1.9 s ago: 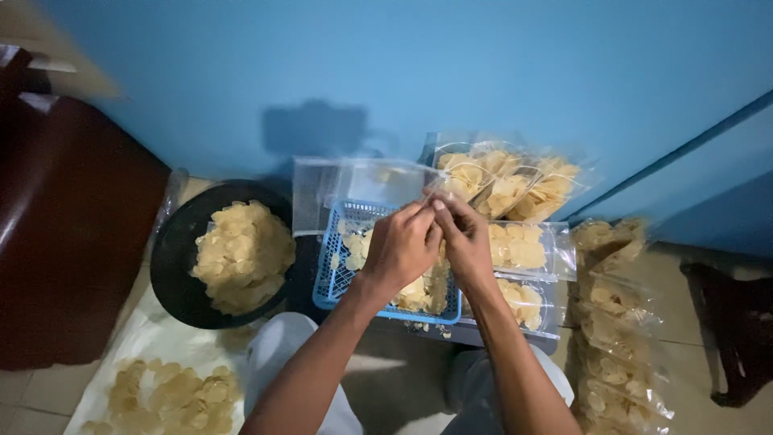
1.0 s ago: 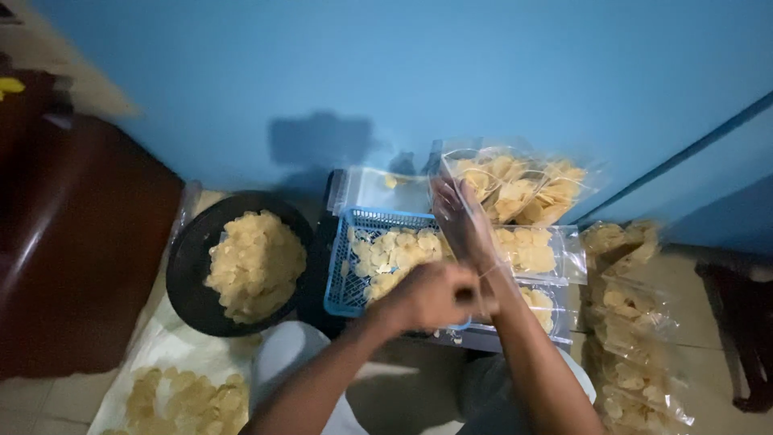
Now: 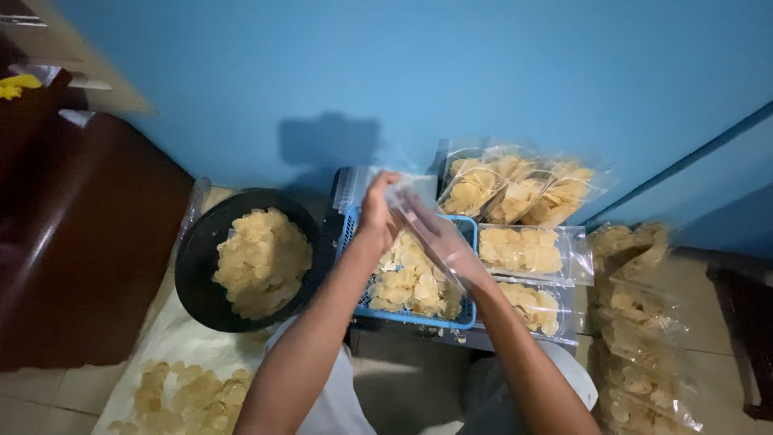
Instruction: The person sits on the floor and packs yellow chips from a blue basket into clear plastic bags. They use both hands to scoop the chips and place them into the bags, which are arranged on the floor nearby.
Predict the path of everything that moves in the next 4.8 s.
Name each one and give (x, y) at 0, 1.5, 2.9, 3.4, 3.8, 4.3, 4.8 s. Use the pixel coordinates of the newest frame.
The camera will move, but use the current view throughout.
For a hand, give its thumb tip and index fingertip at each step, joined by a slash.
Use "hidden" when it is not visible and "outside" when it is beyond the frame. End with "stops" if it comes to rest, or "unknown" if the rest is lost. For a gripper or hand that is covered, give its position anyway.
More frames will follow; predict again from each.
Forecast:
clear plastic zip bag: (425, 232) (393, 188) (394, 239) (394, 246) (400, 248) (406, 247) (410, 246)
handful of yellow chips: hidden hidden hidden hidden (449, 211) (436, 224) (431, 236)
left hand: (400, 173)/(401, 182) (408, 208)/(378, 162) (393, 268)/(391, 213) (389, 273)/(391, 216) (391, 277)/(392, 226) (398, 279)/(396, 226) (403, 276)/(401, 222)
right hand: (404, 219)/(400, 195) (452, 221)/(452, 221) (435, 285)/(435, 261) (443, 253)/(454, 251) (458, 214)/(455, 207) (435, 227)/(439, 235) (425, 228)/(433, 223)

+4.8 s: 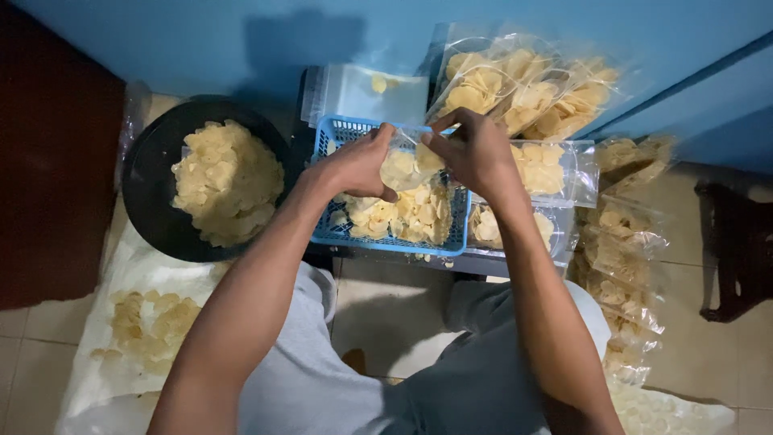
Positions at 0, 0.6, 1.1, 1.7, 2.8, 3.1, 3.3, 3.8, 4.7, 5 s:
clear plastic zip bag: (402, 164) (404, 164) (395, 148) (391, 160) (403, 168) (405, 167) (400, 164) (396, 160) (398, 166) (398, 168)
handful of yellow chips: hidden hidden hidden hidden hidden hidden hidden hidden (445, 146) (459, 125)
left hand: (394, 200)/(391, 134) (403, 203)/(395, 138) (403, 179)/(386, 118) (388, 197)/(385, 132) (394, 206)/(396, 139) (399, 199)/(401, 135) (393, 201)/(393, 135) (390, 194)/(391, 130) (384, 206)/(385, 141) (387, 205)/(389, 140)
right hand: (423, 142)/(433, 136) (437, 141)/(426, 126) (462, 144)/(465, 162) (442, 186)/(437, 186) (440, 137)/(446, 133) (436, 132)/(429, 134) (452, 129)/(460, 139) (401, 209)/(407, 188) (454, 147)/(448, 144) (464, 127)/(462, 111)

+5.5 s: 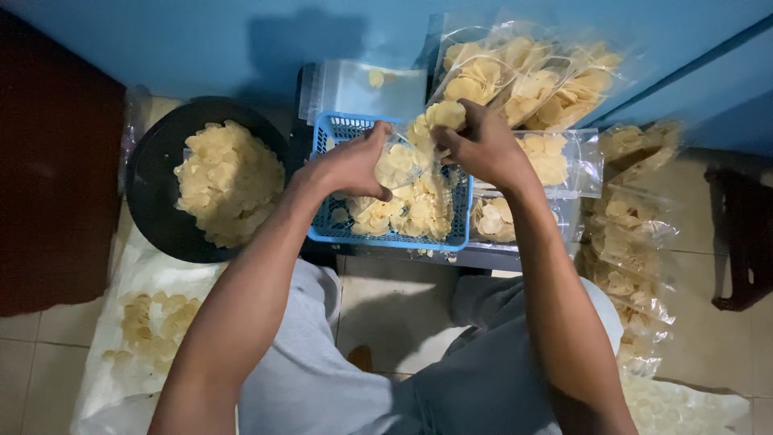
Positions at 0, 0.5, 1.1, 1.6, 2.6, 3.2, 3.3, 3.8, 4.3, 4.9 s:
clear plastic zip bag: (397, 163) (397, 163) (400, 157) (392, 122) (384, 144) (384, 155) (384, 154) (389, 160) (396, 163) (397, 162)
handful of yellow chips: (436, 124) (438, 125) (421, 131) hidden hidden hidden hidden hidden hidden hidden
left hand: (389, 204)/(387, 137) (388, 203)/(388, 139) (391, 197)/(398, 124) (400, 163)/(386, 96) (398, 160)/(375, 107) (389, 186)/(376, 131) (389, 184)/(376, 129) (388, 190)/(380, 136) (391, 195)/(391, 136) (395, 198)/(391, 137)
right hand: (442, 131)/(442, 125) (434, 142)/(440, 151) (427, 145)/(433, 144) (488, 72)/(470, 78) (408, 221)/(420, 171) (436, 176)/(441, 175) (437, 181)/(443, 180) (430, 189)/(437, 190) (444, 135)/(426, 122) (459, 122)/(438, 115)

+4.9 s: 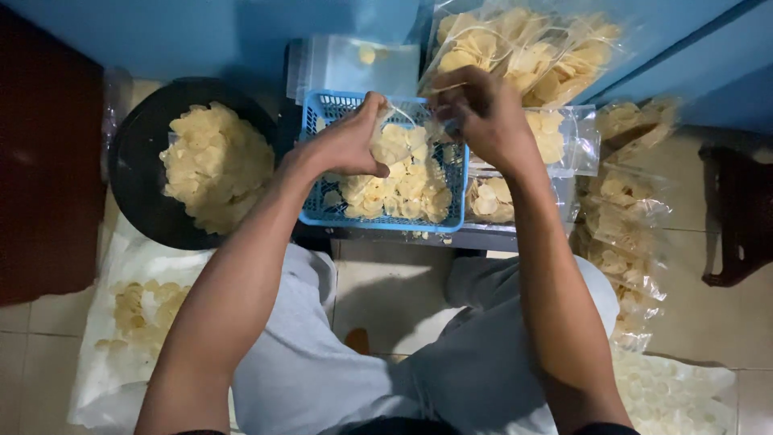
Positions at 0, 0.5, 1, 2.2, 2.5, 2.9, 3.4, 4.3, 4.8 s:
clear plastic zip bag: (391, 141) (388, 141) (388, 141) (393, 124) (373, 109) (382, 127) (377, 144) (371, 152) (389, 153)
handful of yellow chips: hidden hidden hidden hidden hidden hidden hidden (441, 123) (419, 110)
left hand: (389, 179)/(384, 115) (381, 177)/(379, 112) (378, 179)/(382, 116) (396, 155)/(381, 95) (382, 132)/(366, 66) (379, 161)/(379, 70) (396, 113)/(376, 98) (377, 137)/(364, 124) (402, 133)/(380, 119)
right hand: (456, 96)/(434, 89) (426, 179)/(426, 180) (454, 96)/(444, 81) (489, 71)/(482, 60) (421, 192)/(435, 179) (432, 177)/(427, 173) (430, 180)/(431, 180) (440, 128)/(441, 107) (405, 111)/(421, 102)

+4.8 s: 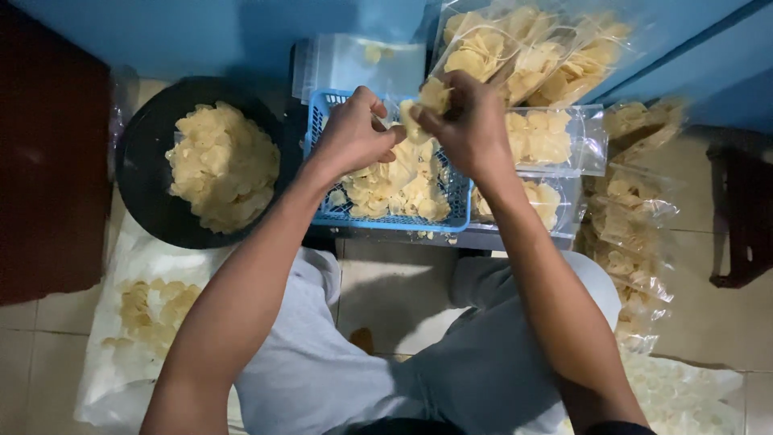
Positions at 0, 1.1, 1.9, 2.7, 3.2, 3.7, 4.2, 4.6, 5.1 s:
clear plastic zip bag: (394, 151) (397, 153) (383, 149) (360, 101) (364, 115) (373, 149) (383, 153) stops
handful of yellow chips: (425, 108) (429, 125) hidden hidden hidden hidden hidden hidden hidden
left hand: (407, 131)/(385, 117) (400, 134)/(390, 117) (383, 125)/(368, 144) (352, 69)/(335, 103) (360, 80)/(339, 107) (384, 139)/(371, 153) (389, 138)/(387, 139) (389, 135)/(383, 145) (385, 134)/(378, 152)
right hand: (411, 108)/(427, 100) (431, 132)/(426, 116) (450, 98)/(452, 100) (344, 209)/(354, 156) (433, 149)/(429, 147) (438, 155)/(435, 154) (418, 93)/(422, 85) (418, 116)/(425, 114) (411, 102)/(406, 125)

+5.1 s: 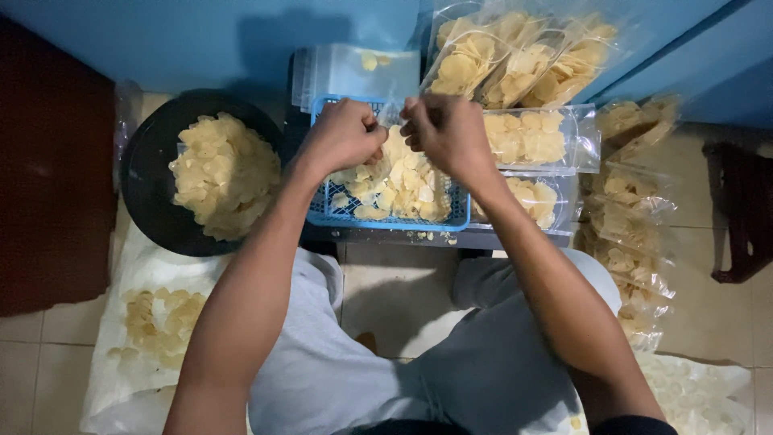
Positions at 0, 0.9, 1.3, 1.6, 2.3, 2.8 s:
right hand: (408, 104)/(404, 125) (436, 166)/(431, 166) (422, 180)/(421, 179) (422, 148)/(423, 140) (433, 107)/(434, 117) (405, 124)/(406, 147)

